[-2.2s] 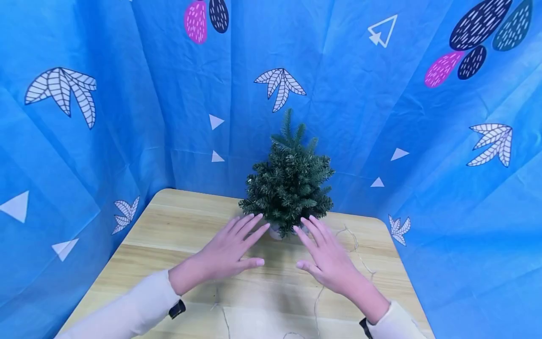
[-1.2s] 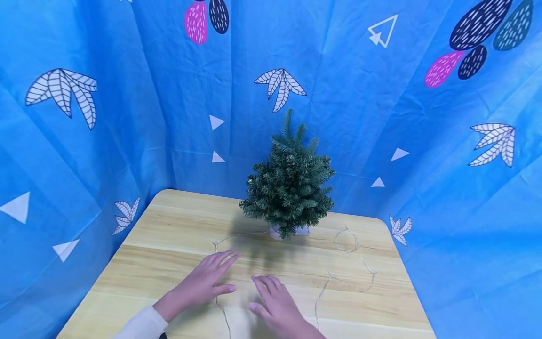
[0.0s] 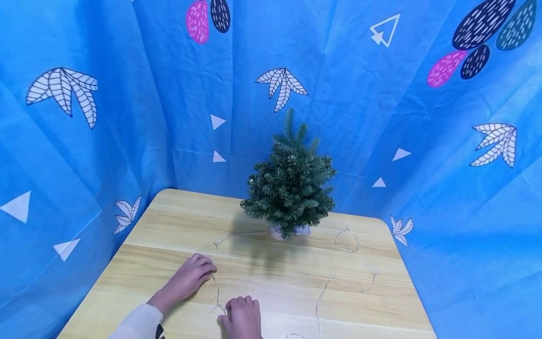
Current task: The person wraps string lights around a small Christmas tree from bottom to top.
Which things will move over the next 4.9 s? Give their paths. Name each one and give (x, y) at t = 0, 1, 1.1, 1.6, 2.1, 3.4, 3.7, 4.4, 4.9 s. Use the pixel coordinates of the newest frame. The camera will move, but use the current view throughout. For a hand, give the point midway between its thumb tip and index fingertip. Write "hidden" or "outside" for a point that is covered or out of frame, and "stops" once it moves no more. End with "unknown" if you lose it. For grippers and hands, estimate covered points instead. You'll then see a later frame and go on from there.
white string lights: (318, 299) (321, 303) (321, 304) (325, 309) (327, 311) (301, 288) (312, 284) (319, 275) (321, 269)
left hand: (210, 274) (219, 283) (222, 283) (233, 278) (245, 276) (248, 271) (244, 263) (234, 239) (232, 222)
right hand: (218, 315) (221, 298) (224, 294) (239, 282) (256, 273) (296, 247) (305, 244) (313, 245) (315, 238)

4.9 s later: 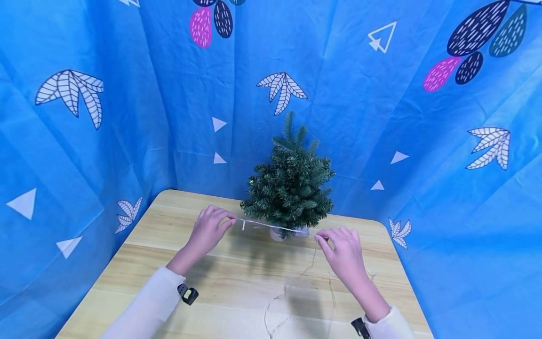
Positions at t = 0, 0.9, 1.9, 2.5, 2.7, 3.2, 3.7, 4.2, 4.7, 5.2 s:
white string lights: (314, 258) (320, 241) (325, 246) (323, 250) (323, 251) (322, 251) (320, 251) (327, 256) (337, 241) (355, 233)
left hand: (232, 221) (242, 196) (251, 201) (281, 226) (298, 231) (312, 230) (313, 232) (312, 230) (310, 228) (308, 227)
right hand: (313, 238) (323, 220) (325, 234) (320, 237) (320, 237) (318, 237) (317, 235) (324, 232) (341, 236) (359, 236)

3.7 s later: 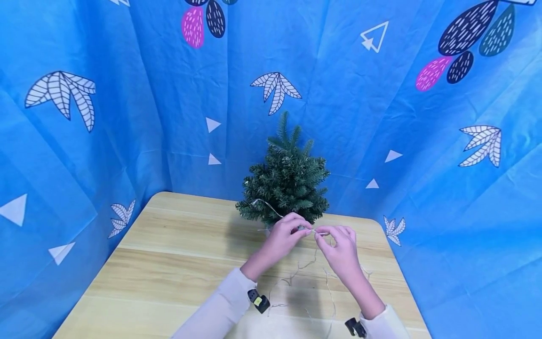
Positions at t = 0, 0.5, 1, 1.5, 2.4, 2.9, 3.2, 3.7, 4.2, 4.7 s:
white string lights: (316, 250) (323, 255) (332, 240) (350, 231) (352, 231) (354, 232) (356, 233) (359, 235) (360, 258) (361, 253)
left hand: (309, 231) (307, 229) (306, 228) (304, 226) (305, 227) (304, 225) (304, 223) (301, 220) (309, 225) (334, 232)
right hand: (312, 235) (320, 231) (336, 235) (354, 234) (376, 235) (387, 239) (399, 244) (413, 253) (412, 253) (402, 244)

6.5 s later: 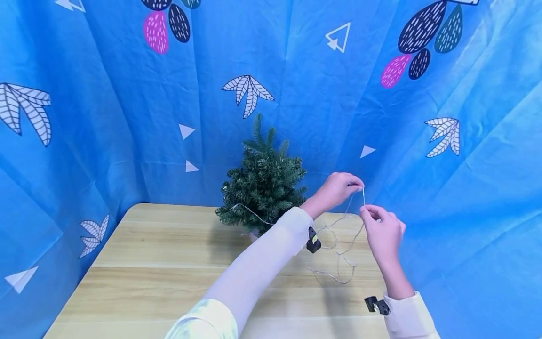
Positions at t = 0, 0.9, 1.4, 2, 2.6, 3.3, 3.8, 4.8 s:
white string lights: (347, 209) (340, 192) (329, 174) (315, 163) (308, 150) (289, 174) (286, 176) (288, 181)
left hand: (360, 189) (352, 159) (337, 139) (319, 123) (296, 111) (276, 117) (278, 123) (279, 182)
right hand: (360, 208) (354, 206) (343, 206) (336, 207) (323, 208) (303, 199) stops

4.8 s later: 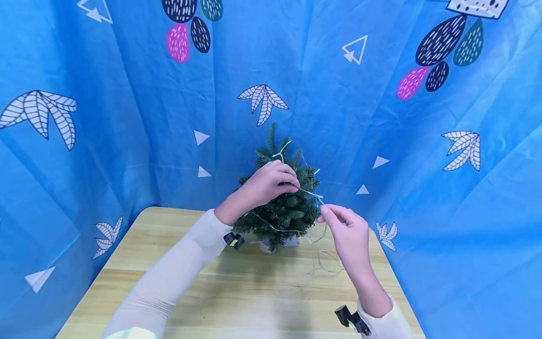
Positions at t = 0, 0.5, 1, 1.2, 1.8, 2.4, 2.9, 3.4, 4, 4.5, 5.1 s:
white string lights: (303, 190) (304, 185) (306, 173) (305, 170) (303, 169) (293, 176) (284, 186) (284, 190) (281, 189) (281, 185) (263, 211)
left hand: (294, 190) (291, 171) (290, 130) (289, 118) (284, 97) (263, 108) (248, 133) (242, 152) (236, 167) (229, 153) (228, 165)
right hand: (319, 208) (314, 209) (312, 211) (312, 211) (309, 211) (304, 214) (299, 219) (299, 223) (294, 221) (292, 215) (273, 231)

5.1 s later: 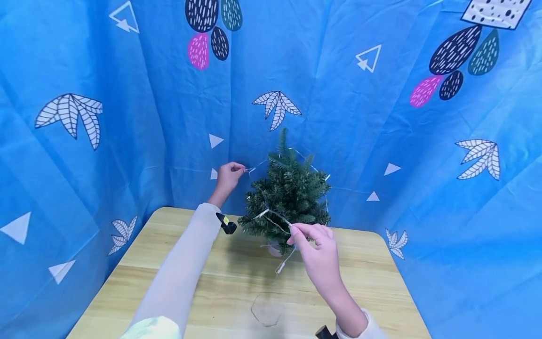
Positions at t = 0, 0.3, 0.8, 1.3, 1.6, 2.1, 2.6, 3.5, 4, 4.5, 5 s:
white string lights: (275, 213) (270, 220) (270, 220) (286, 215) (293, 216) (296, 219) (321, 220) (316, 214) (317, 210) (319, 204) (324, 206)
left hand: (241, 168) (238, 177) (238, 184) (246, 183) (247, 185) (265, 196) (318, 220) (313, 216) (313, 212) (315, 205) (320, 205)
right hand: (286, 231) (276, 242) (276, 252) (310, 238) (327, 231) (332, 227) (330, 226) (364, 240) (377, 247) (400, 243) (394, 233)

